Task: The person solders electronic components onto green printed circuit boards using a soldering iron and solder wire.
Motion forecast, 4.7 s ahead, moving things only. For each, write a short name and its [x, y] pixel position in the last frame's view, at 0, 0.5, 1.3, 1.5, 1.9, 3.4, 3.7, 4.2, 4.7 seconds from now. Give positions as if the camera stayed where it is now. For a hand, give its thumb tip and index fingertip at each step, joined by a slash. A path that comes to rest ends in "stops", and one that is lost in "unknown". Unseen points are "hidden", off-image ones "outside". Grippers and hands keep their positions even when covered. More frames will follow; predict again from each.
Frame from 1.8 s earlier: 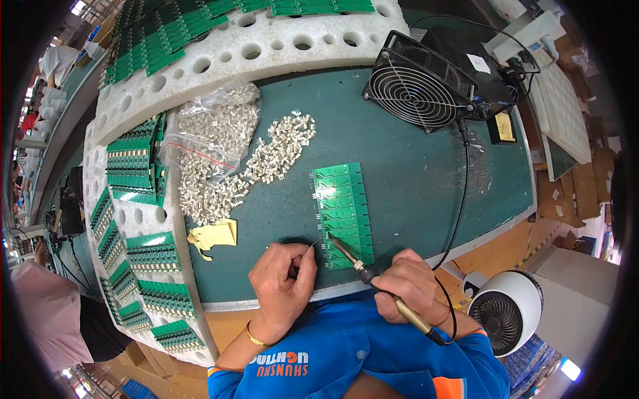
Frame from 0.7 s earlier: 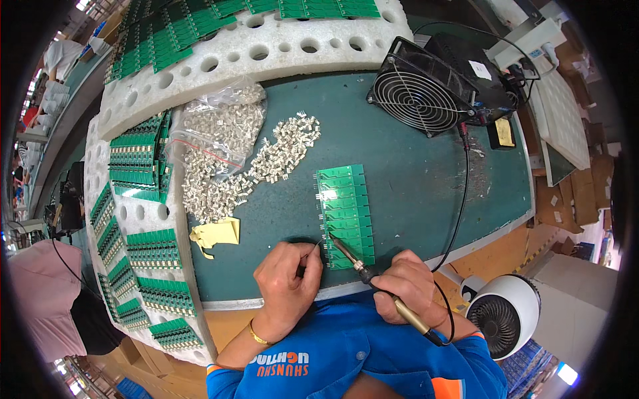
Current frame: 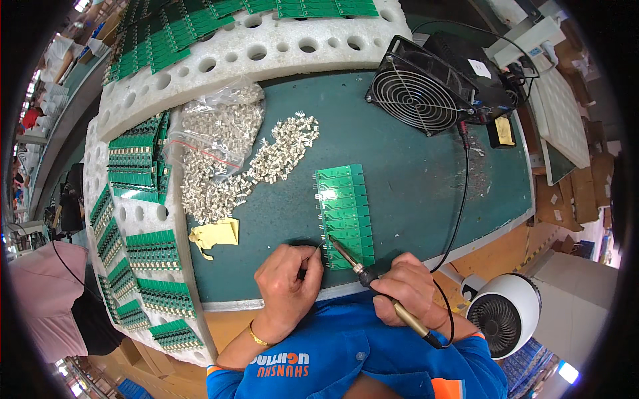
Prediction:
thin solder wire: [318, 247] [319, 248] [320, 247] [320, 247] [320, 246] [310, 249] [309, 248] [305, 253] [313, 257]
left hand: [314, 251]/[312, 255] [315, 252]/[313, 256] [315, 251]/[313, 255] [316, 252]/[313, 255] [315, 251]/[313, 255] [308, 252]/[304, 257] [307, 251]/[302, 255] [303, 257]/[298, 259] [310, 262]/[306, 263]
right hand: [367, 296]/[373, 283] [366, 304]/[373, 288] [362, 307]/[370, 289] [360, 306]/[368, 289] [361, 307]/[369, 290] [370, 290]/[375, 280] [372, 291]/[375, 281] [381, 299]/[386, 288] [377, 297]/[382, 289]

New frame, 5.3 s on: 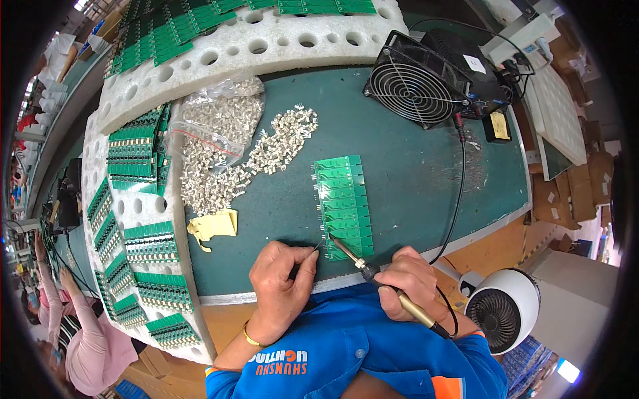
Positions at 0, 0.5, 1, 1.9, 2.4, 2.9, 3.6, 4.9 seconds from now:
soldering iron with gold handle: [386, 283] [385, 283] [383, 287] [378, 295] [376, 296] [381, 298] [390, 297] [385, 300]
thin solder wire: [316, 248] [316, 248] [318, 249] [319, 251] [320, 250] [315, 250] [303, 258] [316, 256]
left hand: [312, 254]/[309, 253] [312, 253]/[310, 255] [312, 254]/[310, 253] [314, 256]/[313, 255] [316, 256]/[314, 256] [311, 256]/[309, 256] [299, 262]/[293, 265] [312, 260]/[309, 265]
right hand: [374, 286]/[379, 277] [371, 287]/[378, 277] [370, 293]/[374, 281] [359, 308]/[368, 289] [358, 317]/[369, 290] [363, 318]/[374, 292] [377, 318]/[385, 293] [378, 316]/[386, 295]

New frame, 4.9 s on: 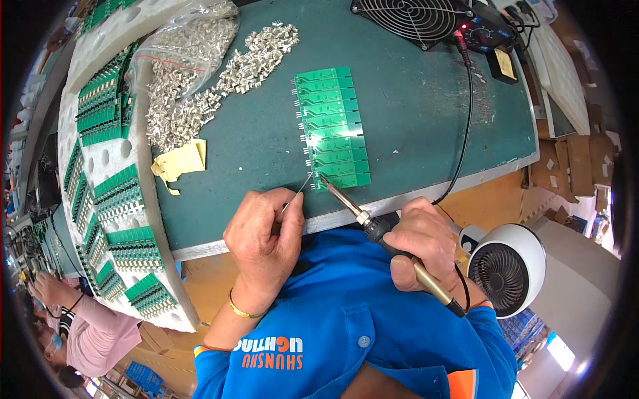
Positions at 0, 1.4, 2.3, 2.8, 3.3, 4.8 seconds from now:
soldering iron with gold handle: [389, 242] [388, 235] [387, 234] [382, 238] [381, 244] [378, 248]
right hand: [381, 264]/[389, 235] [372, 241]/[381, 226] [369, 242]/[379, 226] [364, 248]/[373, 229] [360, 257]/[372, 236] [353, 269]/[369, 241]

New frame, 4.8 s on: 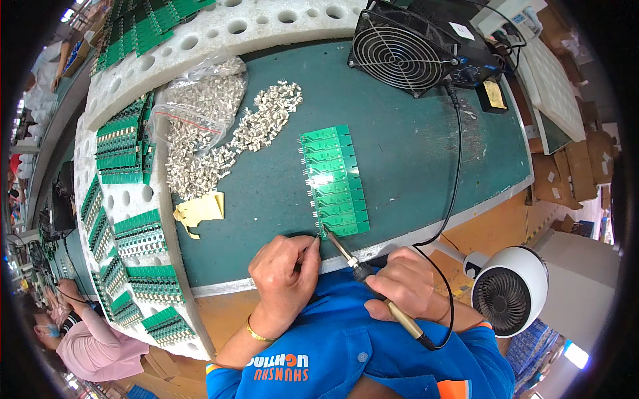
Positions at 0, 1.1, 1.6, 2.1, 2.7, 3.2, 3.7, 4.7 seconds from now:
soldering iron with gold handle: [377, 285] [386, 272] [386, 272] [393, 275] [389, 275] [387, 277] [387, 279] [388, 282]
thin solder wire: [316, 236] [315, 233] [317, 233] [302, 240] [316, 236] stops
right hand: [356, 304]/[369, 280] [371, 281]/[378, 266] [372, 281]/[378, 266] [381, 282]/[387, 269] [378, 280]/[382, 269] [374, 283]/[380, 270] [373, 285]/[380, 272] [377, 284]/[382, 275]

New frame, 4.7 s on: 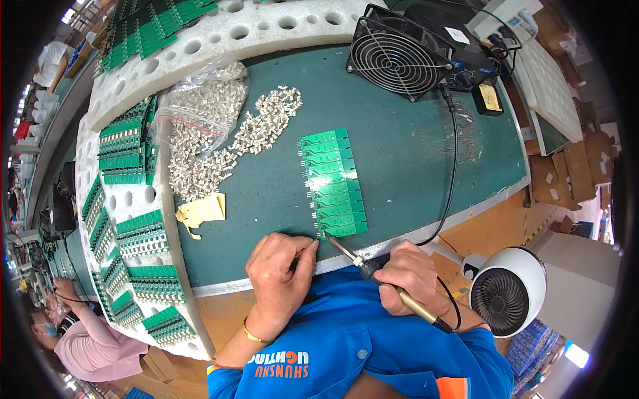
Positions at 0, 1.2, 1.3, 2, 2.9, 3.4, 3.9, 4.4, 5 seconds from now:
soldering iron with gold handle: [385, 281] [385, 280] [385, 280] [378, 292] [381, 295] [376, 293] [375, 296] [387, 292] [397, 277]
thin solder wire: [318, 238] [320, 238] [320, 238] [320, 241] [319, 242] [322, 241] [322, 240] [306, 248] [279, 244]
left hand: [312, 243]/[307, 246] [314, 243]/[310, 244] [314, 243]/[310, 244] [314, 246]/[312, 245] [312, 245]/[309, 248] [314, 245]/[311, 245] [314, 245]/[311, 246] [306, 248]/[299, 252] [278, 246]/[273, 250]
right hand: [375, 283]/[380, 274] [373, 282]/[379, 272] [373, 283]/[379, 273] [358, 306]/[371, 286] [362, 310]/[375, 289] [357, 311]/[370, 287] [354, 316]/[369, 290] [371, 309]/[381, 286] [385, 287]/[389, 280]

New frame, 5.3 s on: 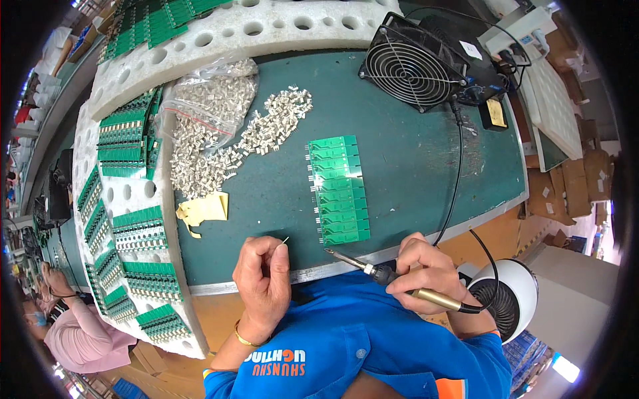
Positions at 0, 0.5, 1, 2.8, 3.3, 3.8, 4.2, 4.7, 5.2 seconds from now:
soldering iron with gold handle: [399, 280] [411, 252] [401, 236] [388, 217] [390, 238] [404, 250] [373, 236] [379, 238] [387, 238]
thin solder wire: [284, 242] [281, 230] [285, 224] [286, 206] [290, 230] [296, 237] [294, 237] [296, 242] [304, 248]
left hand: [281, 246]/[276, 249] [284, 229]/[278, 231] [287, 223]/[283, 226] [296, 205]/[293, 203] [299, 229]/[297, 223] [303, 237]/[301, 227] [299, 238]/[298, 228] [307, 241]/[305, 227] [322, 251]/[317, 234]
right hand: [391, 290]/[390, 289] [395, 262]/[402, 252] [388, 249]/[396, 229] [383, 253]/[376, 217] [384, 270]/[382, 234] [395, 269]/[390, 250] [356, 267]/[361, 236] [358, 267]/[364, 235] [385, 277]/[376, 236]

